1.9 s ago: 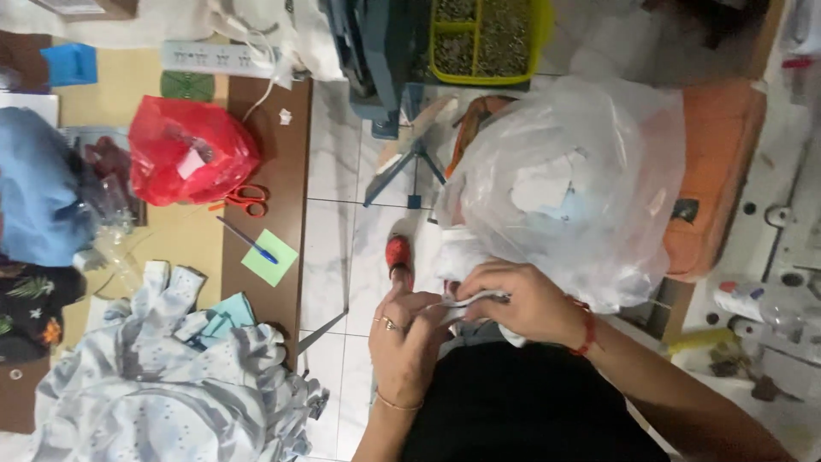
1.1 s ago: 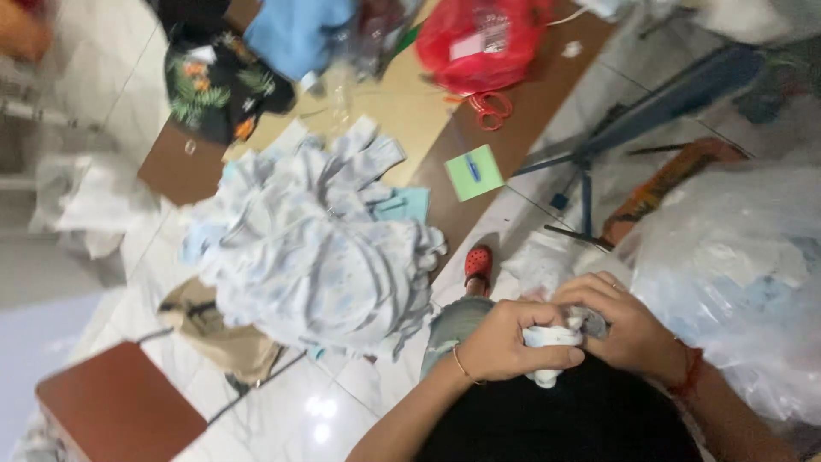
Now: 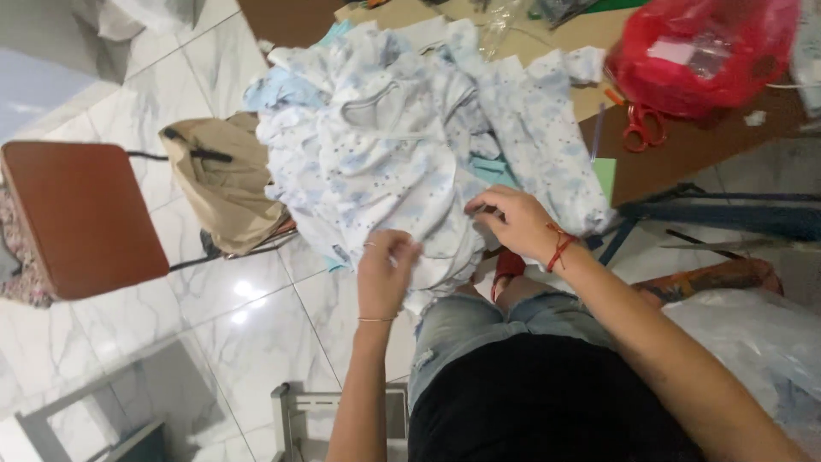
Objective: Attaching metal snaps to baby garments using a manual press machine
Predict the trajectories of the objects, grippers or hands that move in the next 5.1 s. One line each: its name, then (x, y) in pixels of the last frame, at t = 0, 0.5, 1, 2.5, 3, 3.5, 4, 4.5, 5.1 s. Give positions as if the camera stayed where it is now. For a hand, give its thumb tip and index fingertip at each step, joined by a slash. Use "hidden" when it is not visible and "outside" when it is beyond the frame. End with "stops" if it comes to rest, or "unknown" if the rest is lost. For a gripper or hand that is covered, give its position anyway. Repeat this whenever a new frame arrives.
white cloud-print baby garment: (391, 173) (364, 180) (372, 179) (362, 178) (365, 180) (371, 182) stops
left hand: (413, 247)/(402, 246) (346, 254)/(355, 244) (372, 268)/(381, 253) (376, 232)/(357, 227) (389, 274)/(396, 278) (395, 269)/(400, 258) (392, 279)/(402, 271) (408, 278)/(410, 271) (403, 271)/(400, 269)
right hand: (476, 217)/(469, 209) (454, 211)/(464, 195) (453, 234)/(454, 203) (453, 219)/(452, 208) (432, 270)/(431, 269) (432, 252)/(439, 252) (437, 258)/(432, 257) (432, 261)/(429, 259) (426, 263)/(431, 262)

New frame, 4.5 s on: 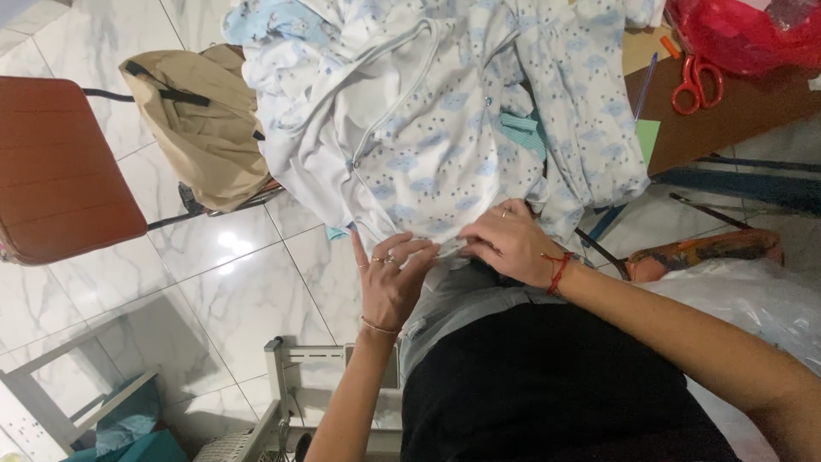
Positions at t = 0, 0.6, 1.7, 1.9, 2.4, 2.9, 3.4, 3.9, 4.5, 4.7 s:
white cloud-print baby garment: (408, 148) (405, 141) (405, 140) (404, 136) (407, 137) (397, 145) (403, 143) (407, 159) (403, 164) (401, 162)
small orange marking pencil: (670, 46) (670, 46) (670, 46) (670, 46) (670, 46) (670, 46) (670, 46) (678, 40) (568, 126) (531, 155)
left hand: (436, 259)/(438, 251) (426, 247)/(423, 246) (379, 205)/(364, 207) (379, 209)/(372, 216) (442, 227)/(437, 155) (426, 265)/(421, 248) (416, 246)/(411, 244) (424, 242)/(399, 244) (412, 243)/(383, 255) (411, 244)/(395, 259)
right hand: (464, 242)/(460, 238) (453, 240)/(459, 239) (490, 177)/(509, 161) (494, 181)/(511, 169) (480, 197)/(475, 161) (440, 252)/(446, 247) (447, 242)/(449, 237) (674, 60)/(674, 53) (670, 42)/(670, 34) (624, 82)/(633, 69)

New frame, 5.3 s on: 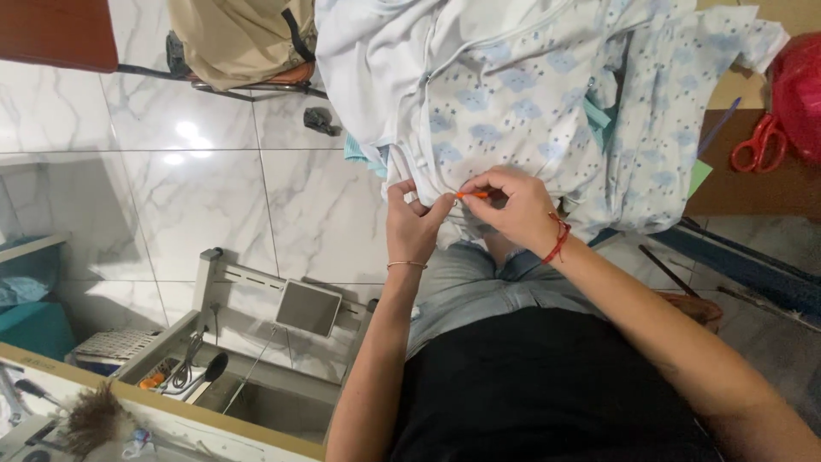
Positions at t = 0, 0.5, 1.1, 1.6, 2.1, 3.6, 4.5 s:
small orange marking pencil: (472, 195) (470, 195) (480, 189) (478, 197) (476, 203) (511, 195) (527, 185)
left hand: (447, 197)/(417, 187) (445, 199)/(417, 187) (443, 197)/(417, 189) (443, 194)/(418, 188) (454, 199)/(420, 186) (451, 197)/(440, 200) (456, 197)/(445, 194)
right hand: (463, 197)/(464, 187) (461, 197)/(460, 191) (477, 194)/(473, 187) (463, 214)/(461, 213) (471, 205)/(466, 203) (492, 202)/(490, 197) (503, 192)/(503, 185)

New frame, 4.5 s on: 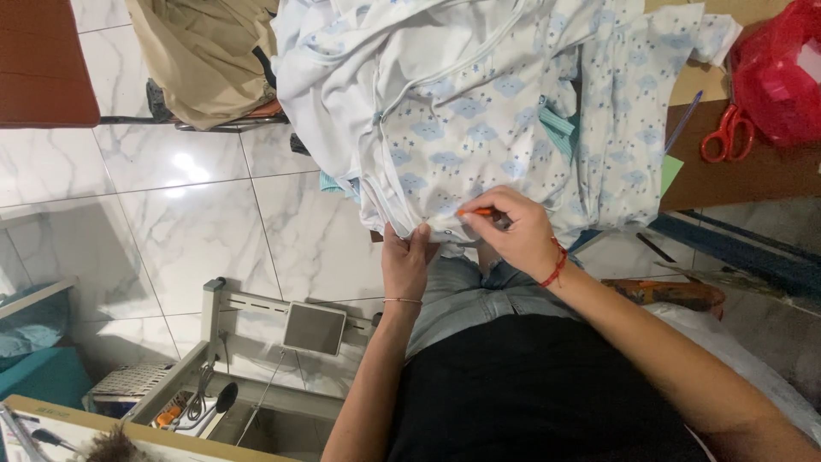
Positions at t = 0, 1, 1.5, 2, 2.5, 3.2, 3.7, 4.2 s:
white cloud-print baby garment: (430, 122) (425, 126) (425, 126) (425, 123) (427, 124) (446, 132) (489, 107) (760, 215)
small orange marking pencil: (477, 212) (448, 221) (446, 226) (446, 221) (529, 164) hidden hidden hidden
left hand: (423, 221)/(414, 219) (419, 223)/(422, 236) (423, 220)/(425, 242) (422, 222)/(423, 243) (421, 217)/(425, 230) (434, 224)/(419, 233) (479, 185)/(449, 150) (761, 342)/(727, 259)
right hand: (463, 216)/(461, 209) (433, 224)/(430, 218) (430, 229)/(427, 225) (431, 224)/(429, 221) (502, 171)/(500, 163) (576, 193)/(558, 182) (580, 86)/(573, 82) (702, 146)/(700, 127)

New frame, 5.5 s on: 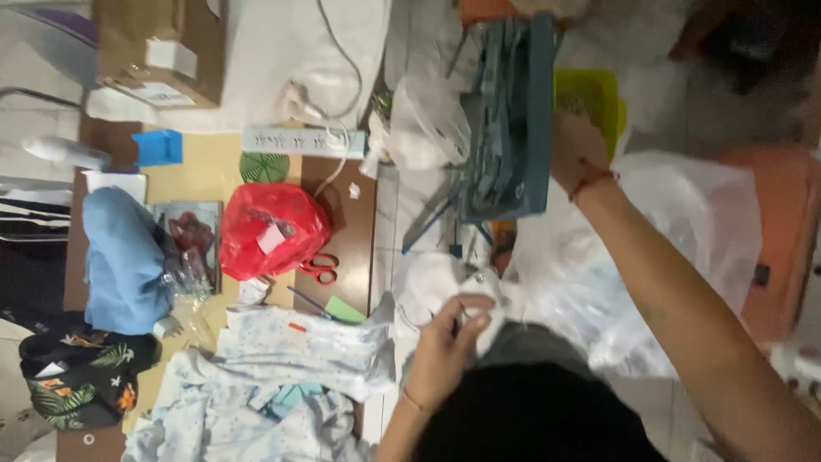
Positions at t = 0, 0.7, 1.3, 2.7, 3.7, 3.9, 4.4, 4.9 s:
white cloud-print baby garment: (449, 295) (454, 297) (462, 296) (462, 300) (454, 295) (452, 293) (459, 296) (457, 281)
left hand: (484, 318)/(490, 308) (471, 305)/(477, 293) (468, 306)/(474, 300) (471, 305)/(478, 299) (470, 299)/(475, 285) (466, 299)/(472, 284) (468, 307)/(464, 285) (461, 284)/(459, 279)
right hand: (556, 131)/(562, 156) (486, 218)/(482, 203) (568, 148)/(580, 147) (570, 143)/(567, 146) (493, 192)/(493, 183) (490, 197)/(491, 188) (475, 302)/(472, 283) (481, 288)/(479, 279)

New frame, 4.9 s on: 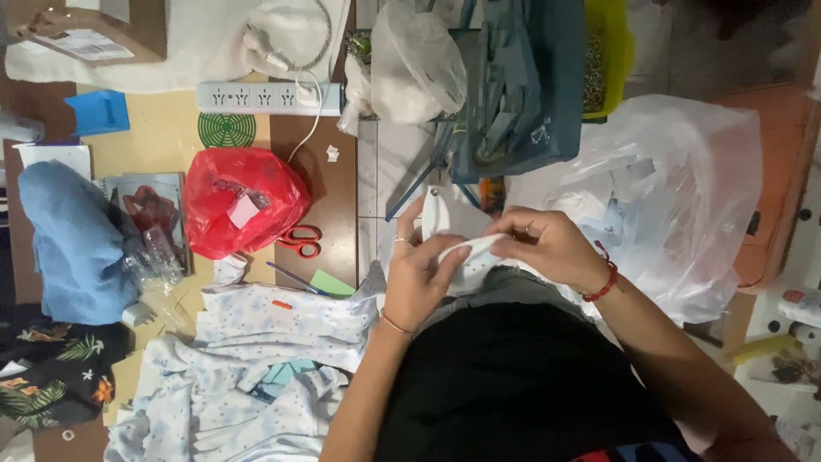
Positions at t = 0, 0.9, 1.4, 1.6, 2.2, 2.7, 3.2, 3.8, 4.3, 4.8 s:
white cloud-print baby garment: (459, 244) (460, 231) (454, 215) (452, 214) (444, 209) (456, 199) (455, 266) (464, 258) (477, 263) (470, 269)
left hand: (465, 247)/(463, 243) (461, 199)/(463, 200) (455, 173)/(454, 180) (456, 174)/(456, 178) (450, 176)/(451, 181) (455, 177)/(456, 176) (492, 232)/(475, 238) (458, 240)/(469, 234) (461, 240)/(473, 235) (470, 242)/(475, 238)
right hand: (486, 250)/(483, 240) (477, 187)/(472, 183) (468, 162)/(481, 138) (470, 158)/(480, 132) (475, 165)/(485, 136) (481, 173)/(491, 146) (531, 68)/(537, 62) (526, 110)/(514, 114) (491, 171)/(482, 145) (563, 98)/(571, 80)

